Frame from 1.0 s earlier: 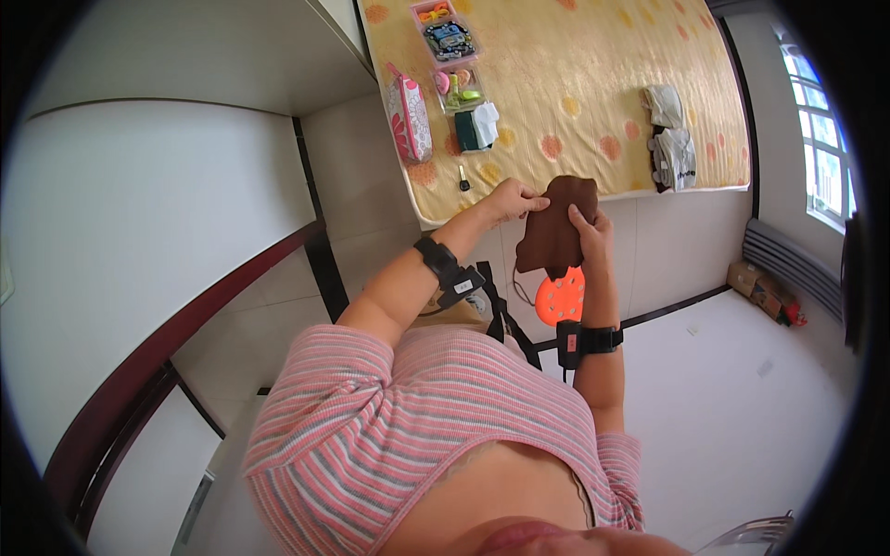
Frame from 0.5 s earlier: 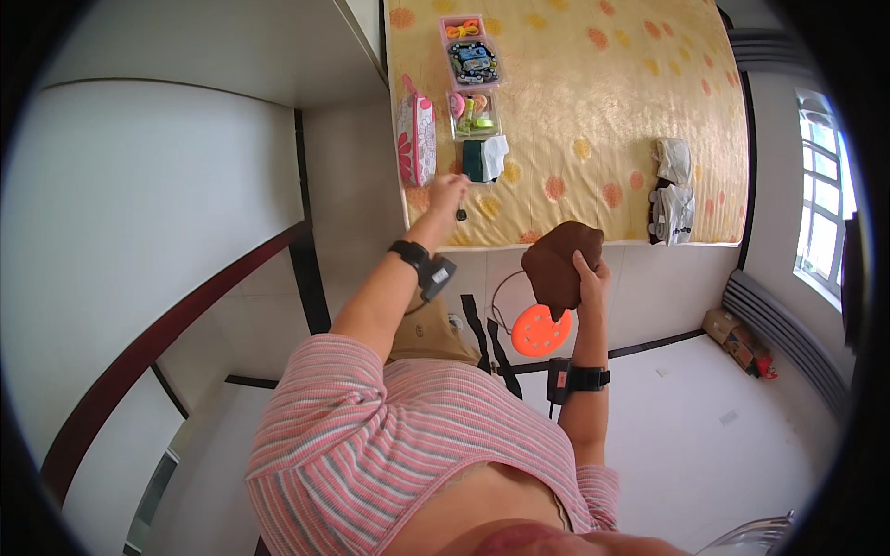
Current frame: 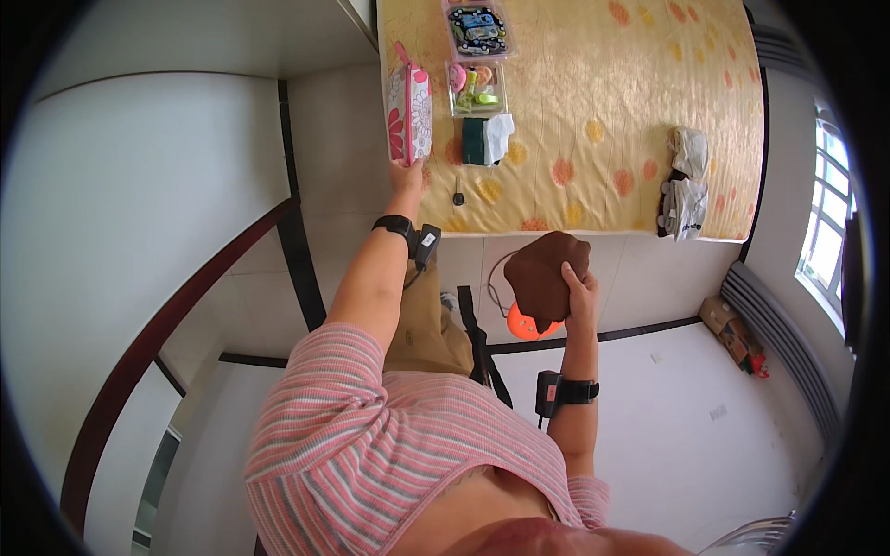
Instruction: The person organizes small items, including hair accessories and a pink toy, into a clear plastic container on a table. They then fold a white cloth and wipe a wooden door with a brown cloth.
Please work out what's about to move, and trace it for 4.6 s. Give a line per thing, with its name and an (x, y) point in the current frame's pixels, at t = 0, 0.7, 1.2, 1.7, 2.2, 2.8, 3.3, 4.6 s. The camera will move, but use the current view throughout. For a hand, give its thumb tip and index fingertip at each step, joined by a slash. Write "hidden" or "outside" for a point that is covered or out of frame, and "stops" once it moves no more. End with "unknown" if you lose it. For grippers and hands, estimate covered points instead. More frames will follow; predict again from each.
brown cloth: (544, 277) (571, 280) (617, 302) (652, 339) (616, 351) (565, 313) (531, 258) (535, 257)
pink and white floral pouch: (409, 114) (405, 144) (420, 143) (430, 164) (430, 164) (430, 164) (430, 164) (432, 155)
left hand: (424, 157)/(410, 160) (399, 195)/(399, 194) (449, 170)/(446, 165) (606, 259)/(600, 250) (624, 343)/(622, 335) (565, 280)/(571, 287) (478, 229)/(478, 222) (443, 204)/(446, 201)
right hand: (568, 264)/(561, 259) (593, 275)/(585, 268) (637, 304)/(633, 289) (660, 343)/(661, 328) (632, 356)/(630, 339) (584, 324)/(571, 305) (545, 259)/(543, 250) (558, 243)/(549, 243)

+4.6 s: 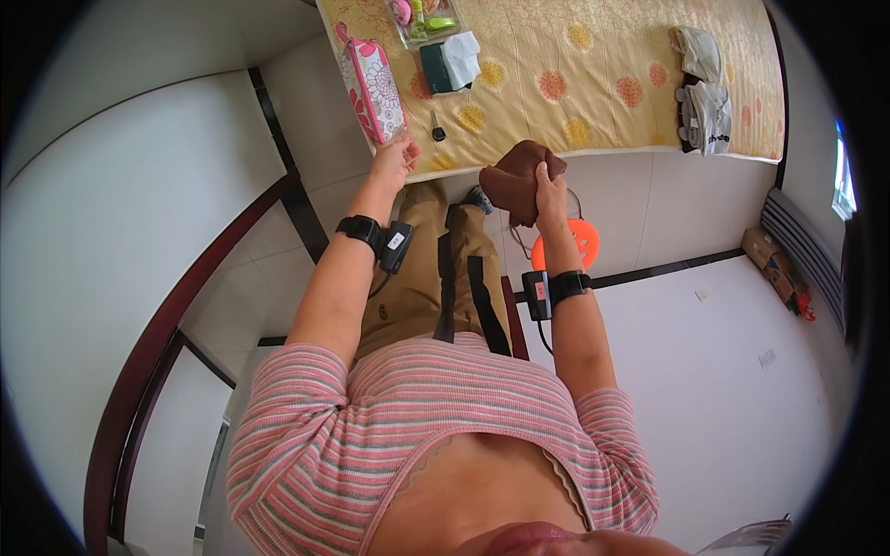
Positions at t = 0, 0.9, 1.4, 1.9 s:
left hand: (406, 138)/(411, 135) (391, 137)/(394, 137) (367, 127)/(377, 140) (349, 128)/(363, 140)

